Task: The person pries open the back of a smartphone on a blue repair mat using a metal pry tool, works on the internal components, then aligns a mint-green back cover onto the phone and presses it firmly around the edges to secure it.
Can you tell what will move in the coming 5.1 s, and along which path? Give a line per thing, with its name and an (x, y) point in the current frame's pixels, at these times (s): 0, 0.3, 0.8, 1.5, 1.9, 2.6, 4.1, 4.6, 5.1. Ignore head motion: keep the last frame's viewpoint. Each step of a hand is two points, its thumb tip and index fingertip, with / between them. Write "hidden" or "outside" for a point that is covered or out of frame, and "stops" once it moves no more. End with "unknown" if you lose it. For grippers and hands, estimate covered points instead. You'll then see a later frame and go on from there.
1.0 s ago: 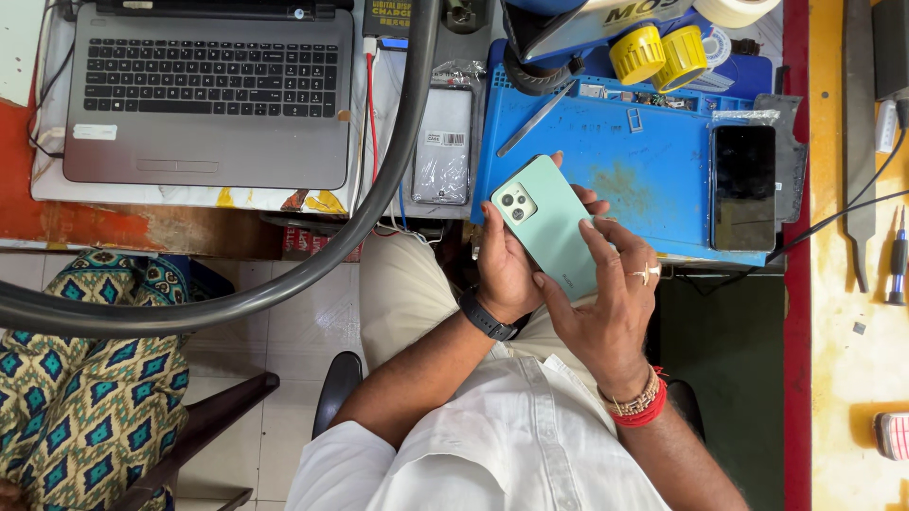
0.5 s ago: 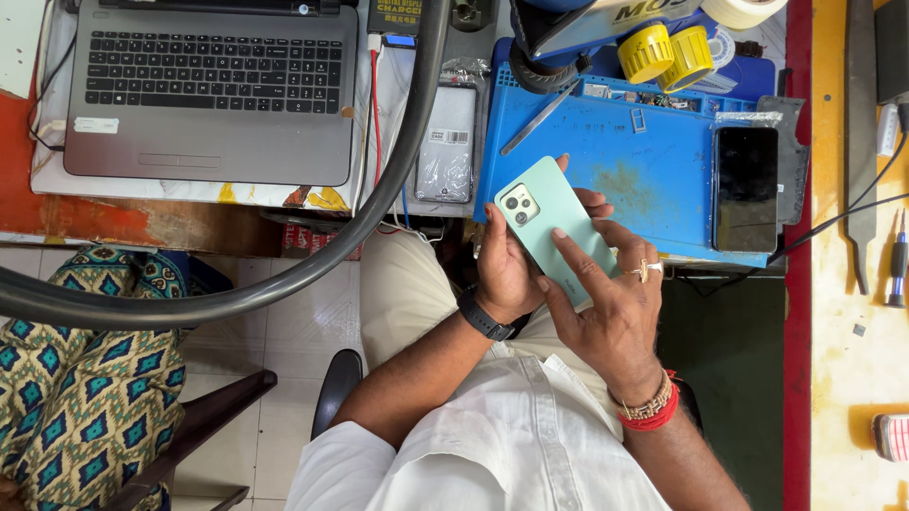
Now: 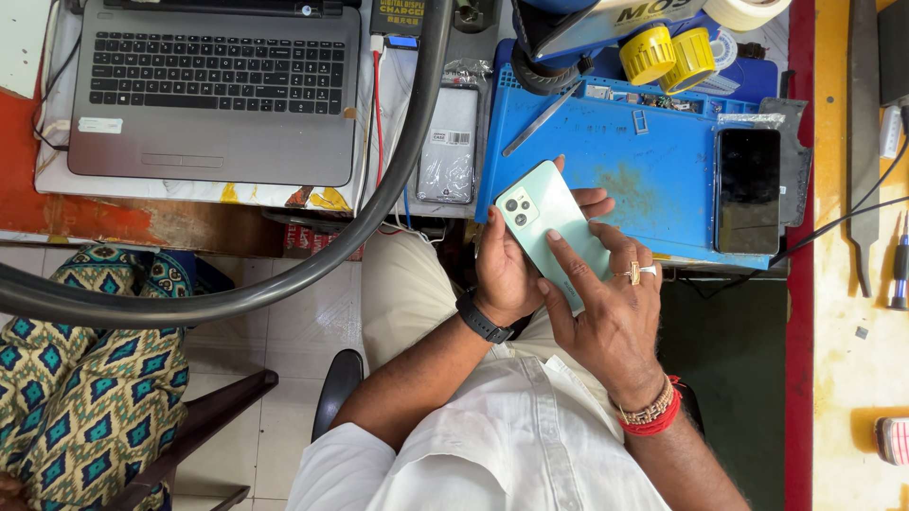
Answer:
mint-green smartphone: (554, 234) (558, 238) (566, 239) (572, 252) (577, 255) (574, 260) (554, 332) stops
left hand: (484, 202)/(559, 156) (505, 206)/(557, 173) (543, 225)/(547, 196) (567, 239)/(566, 198) (551, 226)/(563, 201) (549, 223)/(563, 212) (543, 267)/(563, 265) (543, 265)/(563, 265) (547, 271)/(564, 268)
right hand: (543, 283)/(553, 233) (543, 284)/(557, 233) (546, 280)/(565, 230) (582, 226)/(602, 188) (587, 225)/(606, 196) (587, 221)/(602, 204) (587, 269)/(577, 268) (588, 271)/(581, 266) (579, 277)/(581, 278)

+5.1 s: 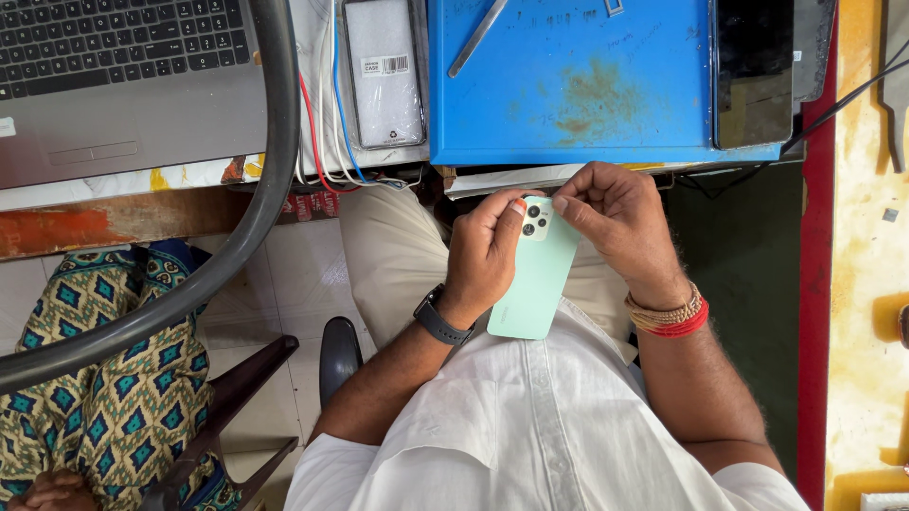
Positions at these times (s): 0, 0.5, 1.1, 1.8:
mint-green smartphone: (535, 265) (533, 272) (540, 241) (540, 249)
left hand: (519, 203)/(538, 195) (515, 212)/(535, 213) (498, 203)/(573, 209) (511, 222)/(529, 198)
right hand: (558, 202)/(560, 202) (552, 211)/(560, 214) (567, 175)/(567, 166) (567, 192)/(564, 178)

